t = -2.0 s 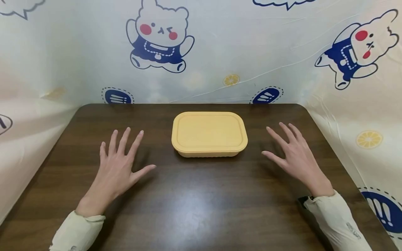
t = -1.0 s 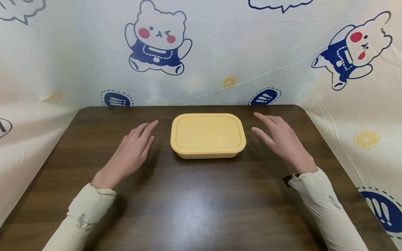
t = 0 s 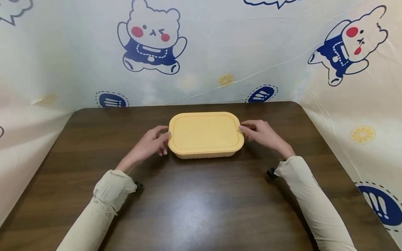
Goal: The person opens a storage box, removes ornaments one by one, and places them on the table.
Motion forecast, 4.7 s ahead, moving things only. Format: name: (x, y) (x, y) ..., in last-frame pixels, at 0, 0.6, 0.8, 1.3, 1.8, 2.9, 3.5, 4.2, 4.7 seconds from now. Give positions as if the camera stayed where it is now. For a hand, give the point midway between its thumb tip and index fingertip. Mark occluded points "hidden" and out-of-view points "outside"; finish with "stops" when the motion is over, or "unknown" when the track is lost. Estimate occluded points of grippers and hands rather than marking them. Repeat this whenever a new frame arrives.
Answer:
yellow plastic box lid: (205, 132) (206, 131) (206, 130) (205, 128) (206, 126) (209, 131) (209, 147) (210, 172) (211, 182)
left hand: (164, 131) (166, 132) (166, 132) (166, 129) (166, 127) (165, 133) (163, 148) (164, 175) (166, 187)
right hand: (234, 127) (232, 128) (232, 127) (232, 124) (233, 122) (240, 127) (244, 143) (244, 170) (245, 180)

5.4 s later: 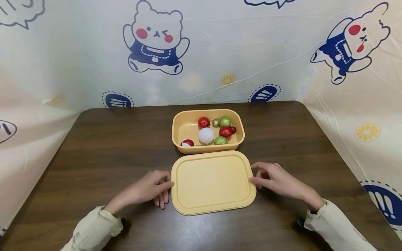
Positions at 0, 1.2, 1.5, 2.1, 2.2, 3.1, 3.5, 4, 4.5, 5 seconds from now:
shiny red ball ornament: (225, 132) (225, 132) (225, 132) (225, 132) (225, 132) (222, 133) (224, 132) (229, 124) (235, 120) (248, 113)
left hand: (167, 188) (156, 156) (155, 136) (171, 132) stops
right hand: (244, 176) (248, 148) (238, 133) (223, 127) (220, 129) (216, 135) (218, 132) (222, 124) (227, 121) (242, 113)

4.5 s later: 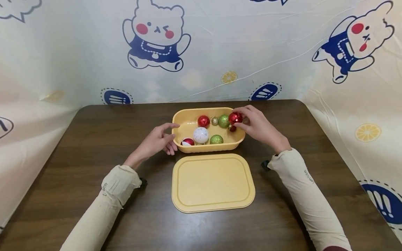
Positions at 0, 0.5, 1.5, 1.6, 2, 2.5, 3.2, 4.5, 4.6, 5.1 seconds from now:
shiny red ball ornament: (236, 119) (250, 111) (263, 117) stops
right hand: (228, 119) (243, 112) (258, 117) (258, 118) (257, 119) (257, 118) (246, 112) (218, 120) (218, 120) (215, 122)

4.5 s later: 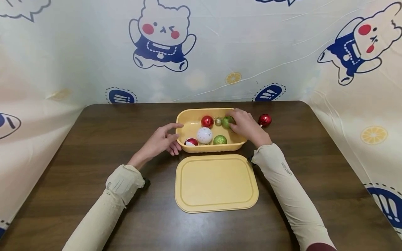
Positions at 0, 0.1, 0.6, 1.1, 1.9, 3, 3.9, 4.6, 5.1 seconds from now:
green glitter ball ornament: (227, 122) (227, 123) (226, 123) (228, 121) (231, 113) (238, 110) (254, 113) (275, 112) (281, 119)
right hand: (222, 120) (222, 121) (219, 123) (219, 119) (223, 112) (230, 109) (248, 112) (270, 110) (275, 117)

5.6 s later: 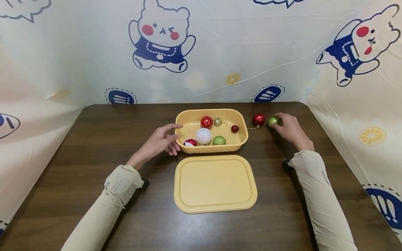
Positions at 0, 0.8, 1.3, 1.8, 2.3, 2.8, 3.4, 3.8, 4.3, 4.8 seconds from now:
right hand: (268, 120) (265, 120) (265, 115) (257, 110) (242, 109) (228, 114) (216, 124) (213, 134) (210, 140) (209, 140)

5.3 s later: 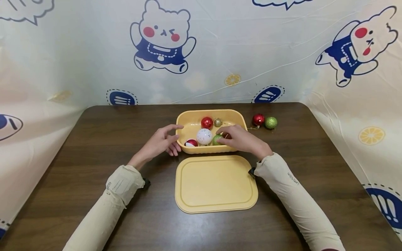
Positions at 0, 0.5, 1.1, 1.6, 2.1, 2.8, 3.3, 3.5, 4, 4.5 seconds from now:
green glitter ball ornament: (218, 140) (221, 137) (226, 131) (231, 127) (236, 123) (246, 117) (258, 113) (263, 111) (279, 108) (287, 111)
right hand: (211, 139) (214, 136) (218, 130) (223, 126) (229, 122) (239, 116) (252, 111) (257, 109) (274, 106) (281, 110)

